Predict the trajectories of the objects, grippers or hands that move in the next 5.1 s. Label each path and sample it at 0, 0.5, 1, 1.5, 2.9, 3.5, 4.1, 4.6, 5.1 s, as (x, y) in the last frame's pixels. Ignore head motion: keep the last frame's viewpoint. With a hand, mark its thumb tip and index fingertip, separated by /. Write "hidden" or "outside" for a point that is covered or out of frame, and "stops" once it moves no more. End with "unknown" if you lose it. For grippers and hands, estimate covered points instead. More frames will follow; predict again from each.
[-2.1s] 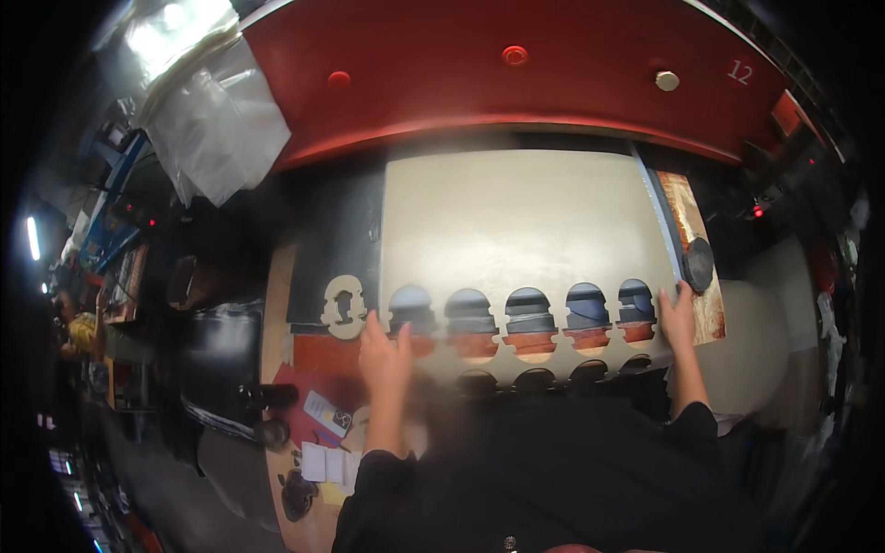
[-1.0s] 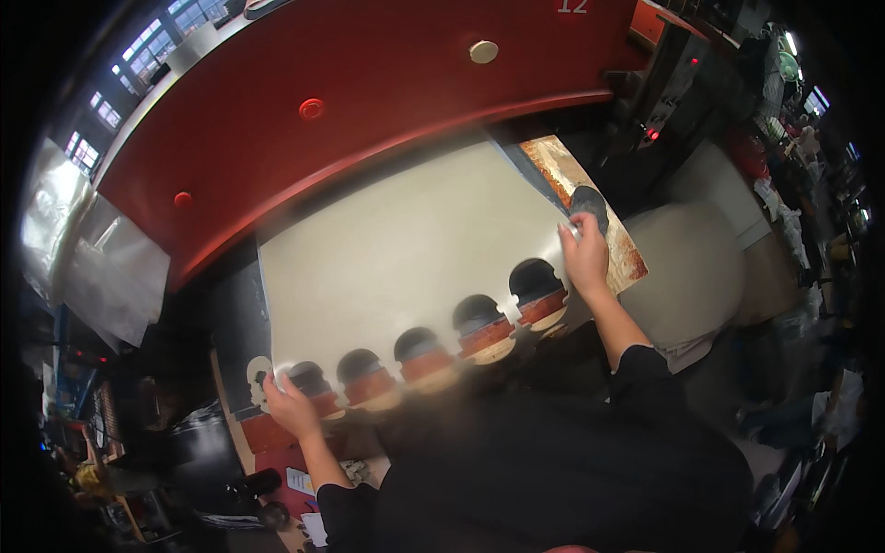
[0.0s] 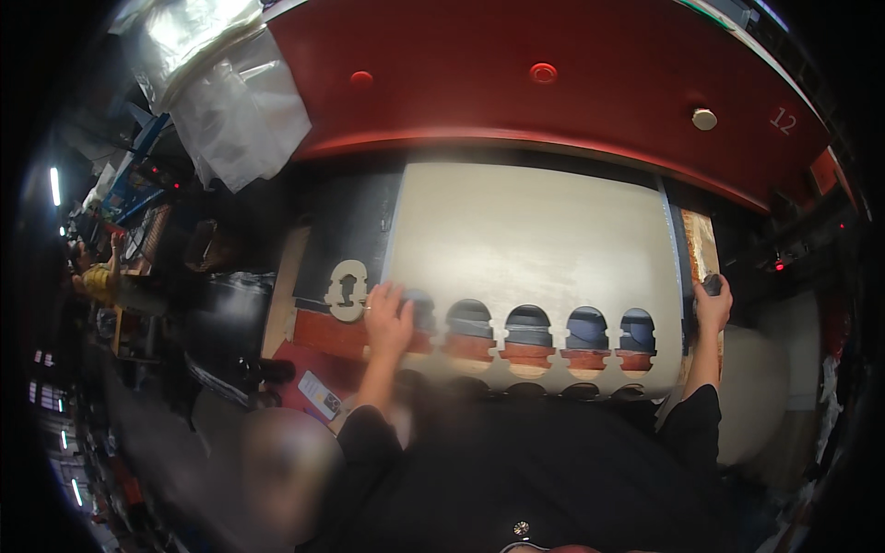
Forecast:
beige sheet with cut-out holes: (532, 265) (524, 261) (524, 261) (524, 261) (544, 209) (514, 216) (511, 211) (517, 250) (517, 250)
oval metal cutting die: (712, 288) (469, 260) (421, 238) (431, 246) (431, 246) (431, 246) (431, 246) (432, 237) (502, 255)
black sliding cutting board with red edge: (348, 242) (348, 242) (348, 242) (348, 242) (370, 197) (366, 194) (360, 191) (354, 239) (354, 239)
left hand: (408, 304)/(399, 288) (421, 319)/(407, 287) (425, 321)/(410, 289) (414, 333)/(396, 305) (428, 205)/(408, 190) (427, 206)/(409, 192) (426, 246)/(409, 225) (431, 323)/(413, 284) (431, 325)/(413, 286)
right hand: (697, 284)/(721, 276) (457, 279)/(474, 238) (421, 262)/(423, 224) (457, 245)/(481, 209) (689, 125)/(694, 135) (547, 215)/(562, 213) (513, 222)/(537, 193) (412, 264)/(418, 222) (478, 276)/(491, 240)

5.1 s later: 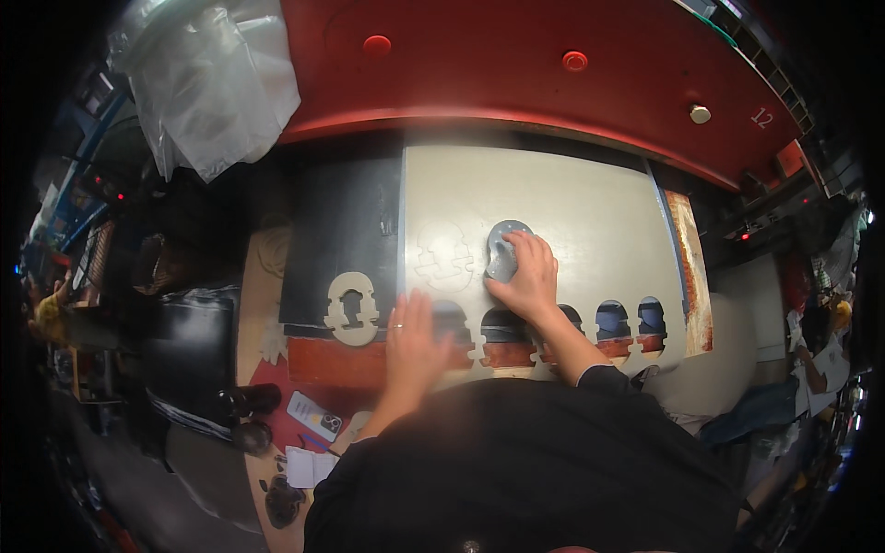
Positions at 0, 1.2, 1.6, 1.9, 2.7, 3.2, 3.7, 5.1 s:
beige sheet with cut-out holes: (542, 249) (542, 249) (554, 253) (556, 265) (548, 244) (553, 242) (563, 270) (555, 242)
oval metal cutting die: (509, 252) (505, 234) (505, 234) (505, 234) (505, 234) (505, 234) (506, 266) (569, 187)
black sliding cutting board with red edge: (346, 256) (346, 256) (354, 230) (336, 246) (353, 220) (350, 218) (354, 255) (359, 201)
left hand: (448, 335)/(424, 296) (434, 342)/(413, 311) (427, 319)/(408, 304) (418, 295)/(404, 289) (433, 242)/(417, 236) (429, 259)/(413, 262) (414, 369)/(400, 367) (415, 275)/(406, 275)
right hand: (494, 277)/(506, 238) (524, 291)/(546, 250) (556, 325)/(569, 295) (631, 228)/(642, 221) (546, 260)/(557, 248) (560, 289)/(573, 283) (491, 285)/(506, 235) (580, 282)/(594, 260)

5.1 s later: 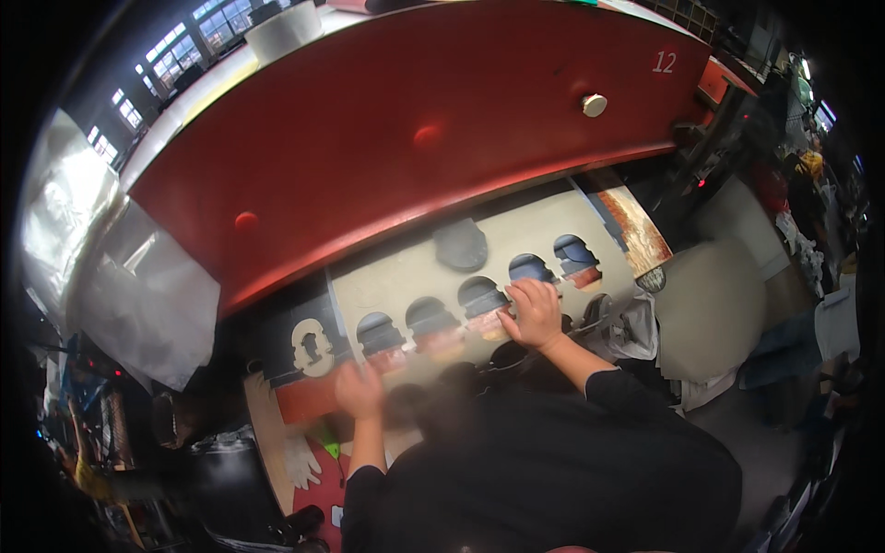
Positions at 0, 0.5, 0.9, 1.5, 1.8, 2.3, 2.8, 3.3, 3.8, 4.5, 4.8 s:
beige sheet with cut-out holes: (467, 293) (462, 273) (460, 280) (465, 276) (481, 302) (496, 322) (496, 322) (498, 320) (503, 349) (503, 375) (505, 378)
oval metal cutting die: (460, 245) (460, 245) (460, 245) (460, 245) (473, 278) (528, 294) (540, 292) (545, 297) stops
black sliding cutting board with red edge: (290, 329) (292, 322) (294, 322) (287, 328) (299, 350) (309, 380) (309, 380) (308, 375) (299, 396) (314, 422) (314, 423)
left hand: (365, 363)/(358, 367) (348, 304)/(341, 310) (345, 308)/(339, 315) (351, 348)/(348, 356) (372, 411)/(368, 418) (391, 450)/(386, 455) (389, 447)/(386, 452) (385, 441)/(382, 448) (370, 409)/(365, 413) (366, 404)/(358, 405) (363, 405)/(359, 411)
right hand: (505, 313)/(510, 290) (579, 121)/(584, 131) (492, 273)/(501, 254) (518, 308)/(524, 290) (473, 309)/(479, 262) (522, 323)/(531, 279) (533, 319)/(540, 279) (551, 382)/(562, 350) (560, 348)/(574, 327) (556, 374)/(563, 358) (547, 376)/(555, 361)

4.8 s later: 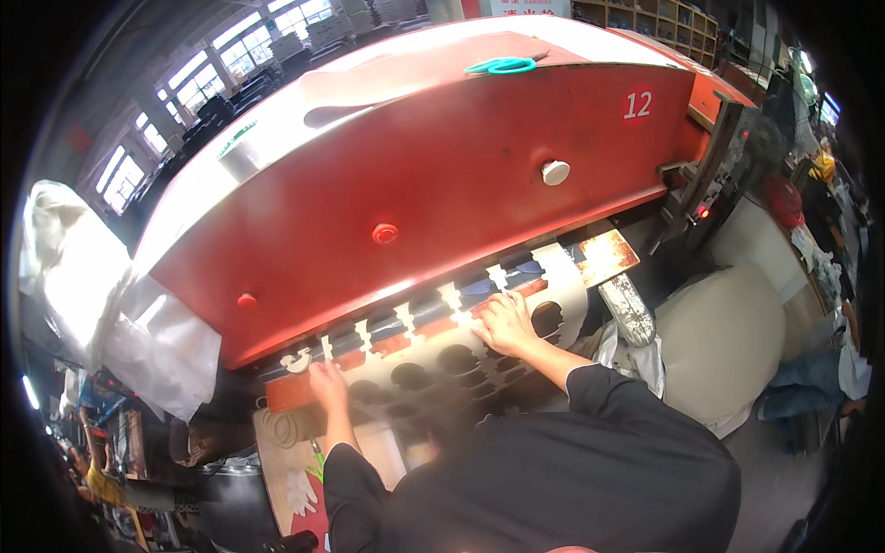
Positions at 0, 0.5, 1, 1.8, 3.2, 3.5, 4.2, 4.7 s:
beige sheet with cut-out holes: (440, 335) (444, 337) (462, 364) (462, 364) (465, 413) (469, 419) (472, 417) (491, 449)
oval metal cutting die: (468, 265) (468, 265) (502, 335) (546, 316) hidden hidden hidden (588, 404)
black sliding cutting board with red edge: (288, 373) (289, 377) (300, 405) (300, 405) (306, 463) (306, 464) (314, 485) (319, 504)
left hand: (328, 361)/(325, 368) (341, 414)/(341, 424) (362, 481)/(360, 487) (359, 479)/(357, 485) (353, 461)/(348, 466) (351, 458)/(346, 461) (349, 459)/(344, 466) (389, 548)/outside
right hand: (475, 328)/(484, 317) (497, 332)/(507, 318) (493, 364)/(500, 323) (538, 341)/(547, 305) (613, 302)/(616, 303) (590, 336)/(598, 328) (546, 410)/(559, 392) (589, 432)/(612, 395)

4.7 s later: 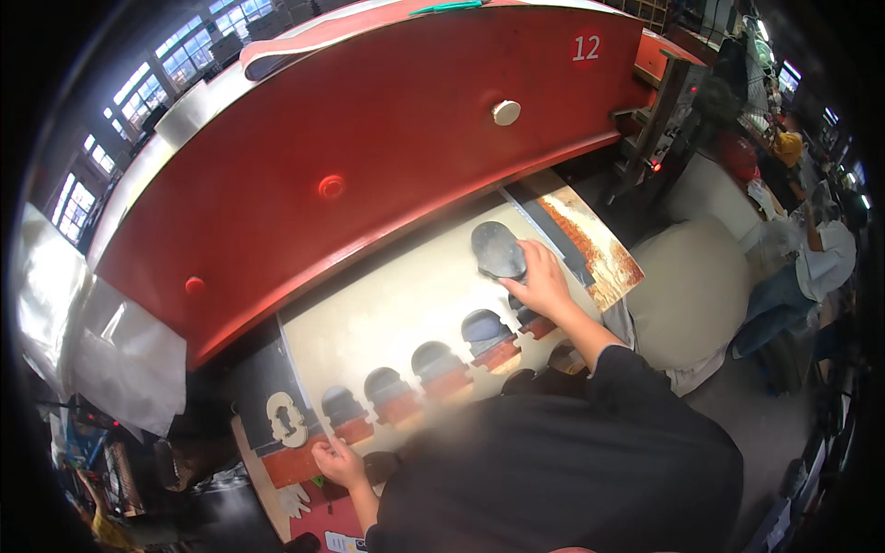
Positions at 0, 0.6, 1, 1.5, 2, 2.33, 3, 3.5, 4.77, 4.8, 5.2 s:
oval metal cutting die: (498, 250) (524, 260) (602, 248) (607, 257) stops
stack of beige cut pieces: hidden hidden (523, 289) (523, 289) (523, 307) (520, 307) (473, 304) (477, 326) (407, 251) (399, 251) (375, 367)
left hand: (333, 436)/(330, 447) (349, 471)/(342, 477) (499, 383)/(490, 379) (565, 317)/(557, 322) (569, 351)/(549, 333) (566, 349)/(557, 342) (518, 379)/(494, 362) (502, 376)/(493, 359) (408, 414)/(399, 409) (407, 413)/(398, 408) (398, 415)/(376, 400)
right hand: (505, 280)/(519, 240) (511, 278)/(517, 242) (587, 261)/(599, 234) (543, 279)/(541, 251) (552, 329)/(533, 297) (543, 315)/(522, 301) (490, 308)/(473, 290) (495, 330)/(470, 325) (421, 260)/(414, 246) (417, 258)/(408, 244) (402, 381)/(373, 374)

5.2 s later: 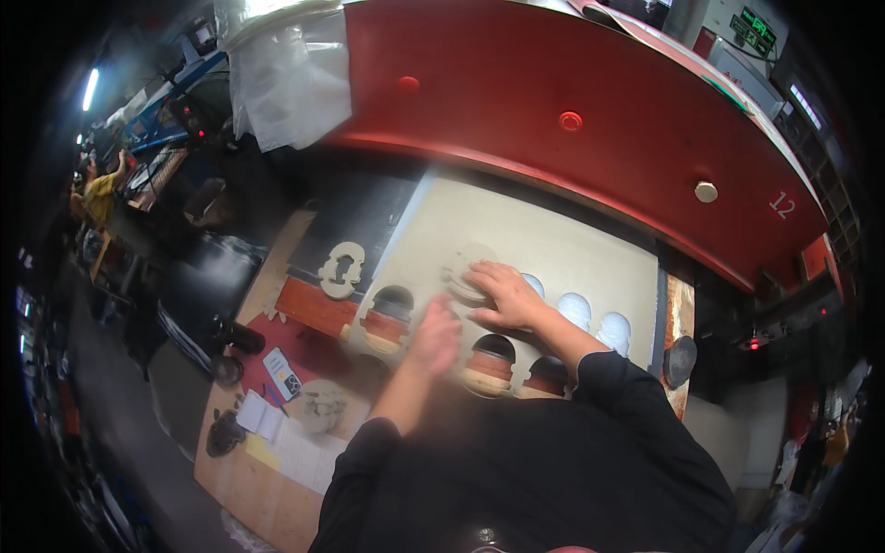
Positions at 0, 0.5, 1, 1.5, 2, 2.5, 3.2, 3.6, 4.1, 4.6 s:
stack of beige cut pieces: (470, 274) (509, 210) (417, 260) (550, 225) (543, 295) (533, 289) (538, 295) (537, 300) (536, 294) (542, 306)
left hand: (457, 320)/(450, 296) (419, 308)/(412, 300) (405, 292)/(397, 275) (401, 298)/(392, 293) (526, 301)/(526, 282) (519, 296)/(510, 275) (515, 298)/(517, 286) (517, 302)/(524, 285) (533, 301)/(526, 278) (537, 300)/(531, 283)
right hand: (482, 301)/(471, 276) (521, 209)/(519, 203) (426, 281)/(421, 261) (566, 218)/(562, 212) (551, 307)/(559, 272) (540, 298)/(555, 272) (540, 306)/(557, 271) (543, 300)/(544, 278) (556, 286)/(546, 278) (556, 293)/(559, 291)

